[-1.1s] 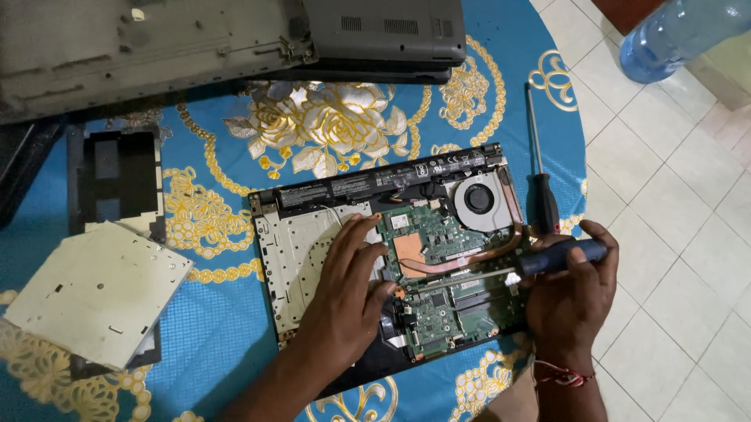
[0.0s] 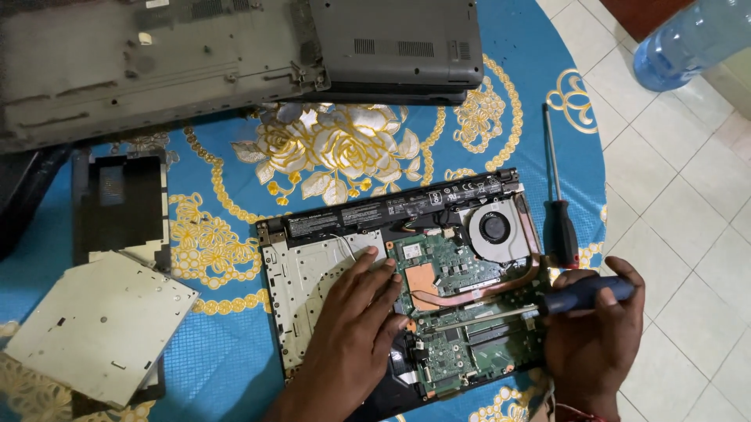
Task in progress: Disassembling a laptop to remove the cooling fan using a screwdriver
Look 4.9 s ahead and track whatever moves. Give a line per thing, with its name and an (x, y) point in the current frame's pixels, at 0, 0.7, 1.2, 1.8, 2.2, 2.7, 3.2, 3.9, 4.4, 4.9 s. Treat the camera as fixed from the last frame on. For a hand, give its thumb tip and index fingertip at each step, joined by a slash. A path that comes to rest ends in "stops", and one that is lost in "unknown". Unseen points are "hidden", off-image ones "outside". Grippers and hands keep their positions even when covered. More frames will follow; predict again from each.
blue-handled screwdriver: (554, 302) (520, 249) (446, 264) (435, 262) (432, 263) (429, 264) (430, 260) (392, 269) (421, 216) (429, 214)
left hand: (404, 320)/(403, 285) (394, 327)/(395, 305) (382, 330)/(389, 295) (383, 328)/(391, 295) (384, 329)/(390, 300) (382, 327)/(390, 297) (382, 325)/(389, 296) (386, 327)/(386, 301) (387, 331)/(386, 319) (397, 327)/(392, 309)
right hand: (610, 291)/(613, 259) (589, 234)/(653, 182) (480, 251)/(535, 193) (466, 249)/(514, 189) (460, 251)/(511, 191) (458, 254)/(507, 190) (445, 247)/(499, 172) (405, 249)/(394, 190) (384, 241)/(392, 180) (387, 241)/(396, 242)

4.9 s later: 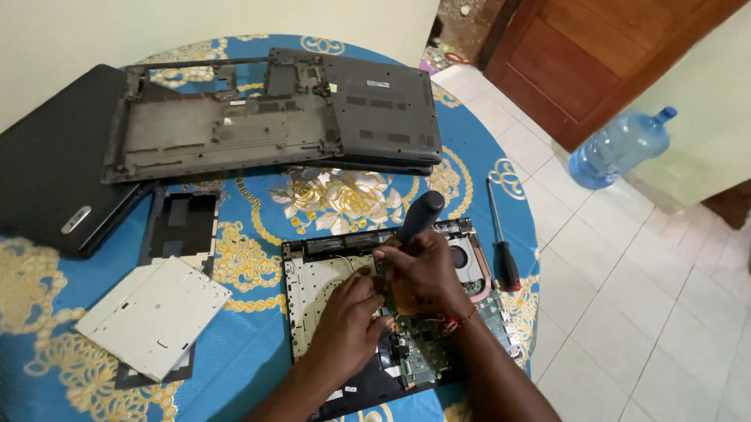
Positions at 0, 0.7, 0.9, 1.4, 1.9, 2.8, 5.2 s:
blue-handled screwdriver: (408, 233) (373, 232) (380, 230) (400, 221) (381, 232) (406, 243) hidden
left hand: (389, 322)/(384, 308) (393, 324)/(386, 310) (392, 325)/(385, 308) (393, 322)/(387, 301) (424, 238)/(380, 183) (451, 185)/(421, 235) outside
right hand: (380, 253)/(386, 255) (379, 260)/(376, 256) (378, 262)/(378, 256) (386, 258)/(389, 256) (386, 260)/(391, 261) (430, 239)/(415, 234) outside/(510, 413)

